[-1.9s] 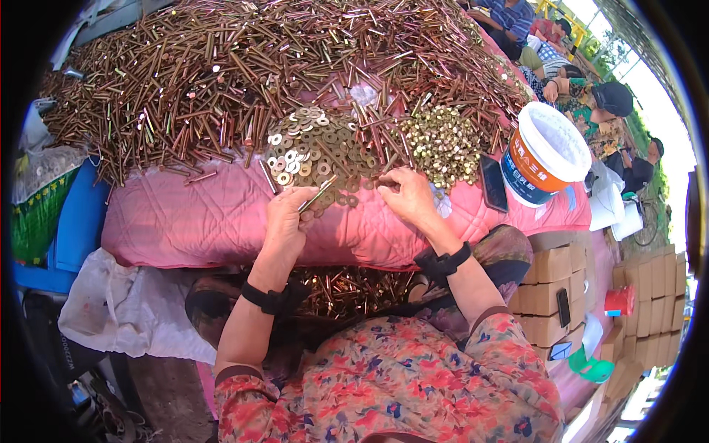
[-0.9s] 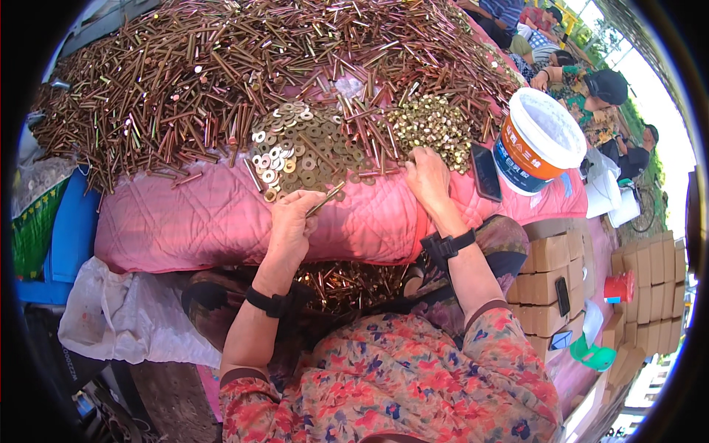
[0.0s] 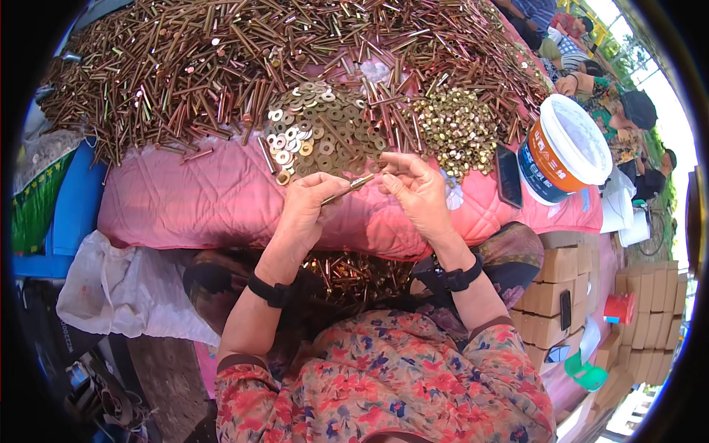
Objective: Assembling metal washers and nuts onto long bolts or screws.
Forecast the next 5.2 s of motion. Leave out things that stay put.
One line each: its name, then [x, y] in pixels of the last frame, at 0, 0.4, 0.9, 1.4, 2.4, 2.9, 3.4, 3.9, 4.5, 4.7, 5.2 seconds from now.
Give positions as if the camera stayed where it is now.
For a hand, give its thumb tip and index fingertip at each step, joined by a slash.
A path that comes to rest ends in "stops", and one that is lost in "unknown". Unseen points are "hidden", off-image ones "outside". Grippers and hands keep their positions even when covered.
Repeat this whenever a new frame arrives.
small brass nut: [380, 169] [375, 179] [376, 186] [374, 191] hidden hidden hidden hidden hidden hidden hidden
long brass-colored bolt: hidden hidden hidden hidden [277, 144] [252, 164] [269, 169] [258, 166] [264, 169] [283, 166] [325, 170]
flat metal washer: hidden hidden hidden hidden hidden [286, 173] [285, 149] [255, 172] [259, 170] [278, 170] hidden
metal anchor sleeve: [267, 155] [267, 155] [267, 155] [267, 155] [267, 155] [267, 155] [267, 155] [267, 155] [297, 124] [323, 132] [328, 167]
left hand: [342, 182]/[344, 187] [343, 184]/[342, 188] [346, 190]/[348, 190] [347, 195]/[348, 194] [285, 149]/[293, 148] [246, 167]/[250, 169] [260, 171]/[261, 175] [247, 173]/[247, 178] [252, 171]/[251, 174] [269, 170]/[267, 172] [314, 164]/[320, 173]
right hand: [387, 175]/[384, 158] [380, 183]/[377, 162] [377, 182]/[375, 156] [373, 188]/[375, 158] [307, 164]/[306, 158] [294, 179]/[295, 166] [288, 156]/[295, 153] [257, 163]/[263, 171] [289, 128]/[291, 128] [316, 132]/[314, 133] [315, 188]/[318, 186]

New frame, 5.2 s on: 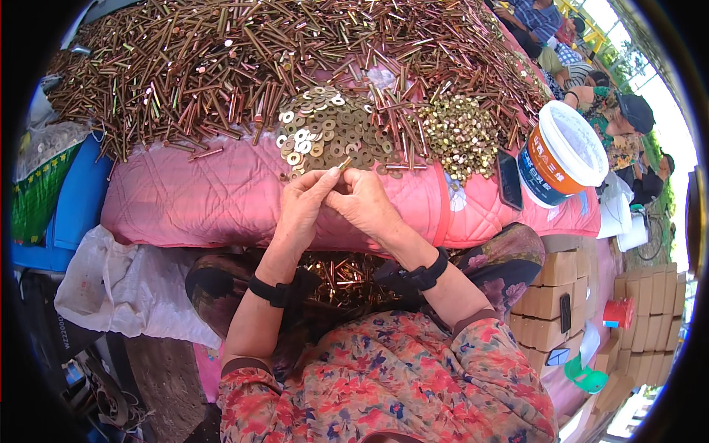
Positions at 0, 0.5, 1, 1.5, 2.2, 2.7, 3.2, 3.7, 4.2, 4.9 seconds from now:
long brass-colored bolt: [336, 174] [341, 184] [348, 183] [351, 187] [356, 189] [356, 193] [351, 269] hidden hidden hidden
metal anchor sleeve: [339, 171] [345, 181] [352, 180] [355, 185] [360, 188] [360, 193] [353, 273] hidden hidden hidden
small brass nut: hidden hidden hidden [399, 164] [373, 184] [372, 190] [360, 294] hidden hidden hidden
handful of long bolts: hidden hidden hidden hidden hidden hidden hidden [210, 126] [252, 132] [271, 139]
left hand: [327, 167]/[332, 176] [339, 175]/[337, 182] [347, 176]/[343, 181] [351, 178]/[348, 187] [352, 185]/[348, 190] [354, 193]/[352, 194] [306, 160]/[306, 161] [222, 137]/[223, 123] [261, 153]/[267, 141] [277, 121]/[265, 115]
right hand: [327, 191]/[329, 189] [446, 161]/[453, 158] [437, 159]/[440, 155] [405, 166]/[397, 156] [376, 183]/[377, 184] [373, 185]/[381, 194] [376, 186]/[385, 194] [374, 197]/[380, 202] [370, 197]/[376, 201] [366, 198]/[374, 202]

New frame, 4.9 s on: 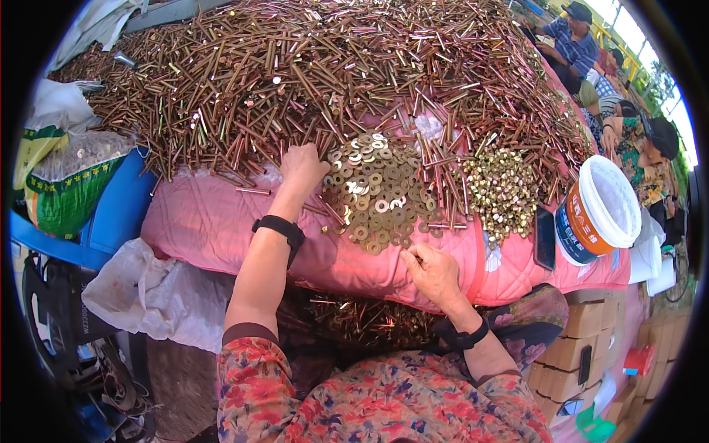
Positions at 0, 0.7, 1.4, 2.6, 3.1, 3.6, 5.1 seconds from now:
long brass-colored bolt: hidden hidden [340, 204] [405, 252] [400, 231] [384, 228] [388, 247]
flat metal washer: hidden hidden hidden [407, 249] [396, 235] [383, 228] hidden
metal anchor sleeve: hidden hidden hidden hidden [465, 197] [424, 229] [395, 245]
left hand: [324, 165]/[312, 157] [307, 196]/[301, 193] [324, 204]/[327, 197] [402, 243]/[402, 250] [393, 235]/[391, 235] [377, 228]/[378, 229] [385, 239]/[381, 246]
right hand: [405, 253]/[412, 257] [405, 255]/[411, 256] [413, 235]/[414, 226] [425, 247]/[426, 239] [465, 206]/[471, 202] [446, 237]/[441, 226] [422, 242]/[419, 234]

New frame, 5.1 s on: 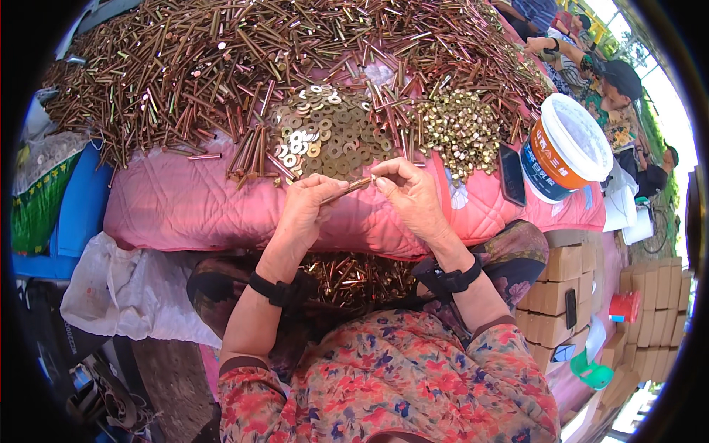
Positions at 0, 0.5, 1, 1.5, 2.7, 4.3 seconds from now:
small brass nut: [373, 177] [368, 185] [371, 189] [368, 198] hidden hidden
flat metal washer: hidden hidden hidden hidden [311, 180] [336, 173]
left hand: [342, 182]/[337, 190] [340, 187]/[335, 194] [339, 191]/[334, 197] [341, 193]/[337, 200] [253, 166]/[250, 164] [328, 177]/[331, 184]
right hand: [381, 181]/[376, 174] [372, 185]/[368, 177] [366, 184]/[367, 186] [364, 192]/[369, 200] [312, 185]/[321, 176] [403, 172]/[401, 161]

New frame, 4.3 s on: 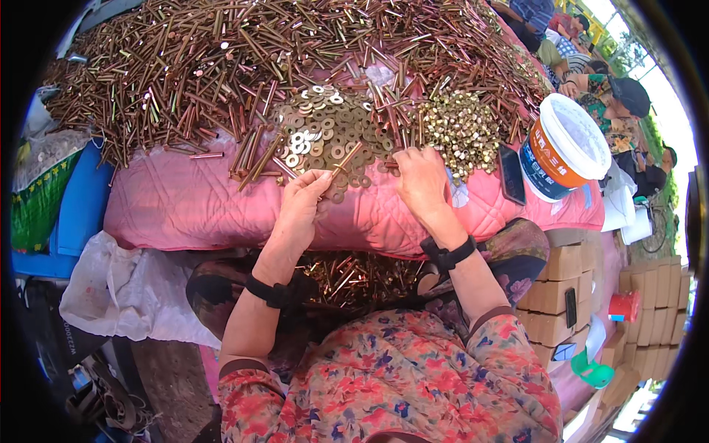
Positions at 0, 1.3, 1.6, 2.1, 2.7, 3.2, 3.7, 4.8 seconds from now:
long brass-colored bolt: [341, 165] [354, 183] [351, 174] [350, 175] [344, 179] [347, 184] [342, 182] [341, 186]
metal anchor sleeve: [395, 165] [364, 177] [358, 170] [355, 173] [349, 177] [353, 182] [348, 180] [346, 184]
small brass nut: hidden hidden hidden [391, 155] [365, 173] [369, 179] [364, 176] [359, 182]
left hand: [329, 172]/[333, 179] [344, 179]/[350, 178] [342, 177]/[346, 174] [337, 175]/[333, 181] [330, 175]/[333, 177] [334, 182]/[335, 186] [328, 180]/[328, 185] [332, 183]/[333, 189]
right hand: [403, 168]/[401, 157] [380, 169]/[383, 162] [427, 150]/[432, 147] [394, 157]/[392, 152] [368, 176]/[366, 167] [370, 169]/[372, 189] [363, 178]/[370, 183] [366, 172]/[367, 189]

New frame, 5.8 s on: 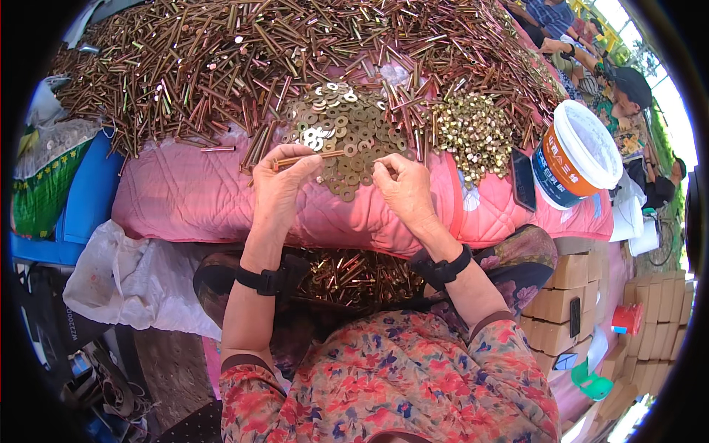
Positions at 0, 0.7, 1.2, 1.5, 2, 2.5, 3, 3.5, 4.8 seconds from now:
long brass-colored bolt: [310, 157] [359, 173] [356, 169] [352, 166] [354, 169] [346, 164] [345, 175] [354, 191] [340, 186]
flat metal washer: [378, 164] [362, 172] [355, 170] [350, 167] [353, 170] [345, 165] [344, 175] hidden hidden
metal anchor sleeve: hidden hidden hidden hidden [424, 122] [391, 151] [379, 169] [362, 189] [350, 182]
left hand: [314, 157]/[310, 151] [354, 179]/[352, 181] [348, 172]/[346, 176] [344, 168]/[343, 171] [348, 170]/[346, 172] [336, 164]/[337, 167] [335, 176]/[337, 177] [354, 175]/[359, 175] [335, 179]/[332, 184]
right hand: [377, 169]/[378, 168] [380, 170]/[381, 167] [415, 167]/[420, 159] [441, 141]/[442, 134] [425, 130]/[431, 121] [408, 160]/[397, 148] [395, 175]/[383, 164] [371, 191]/[366, 179] [372, 176]/[369, 168]

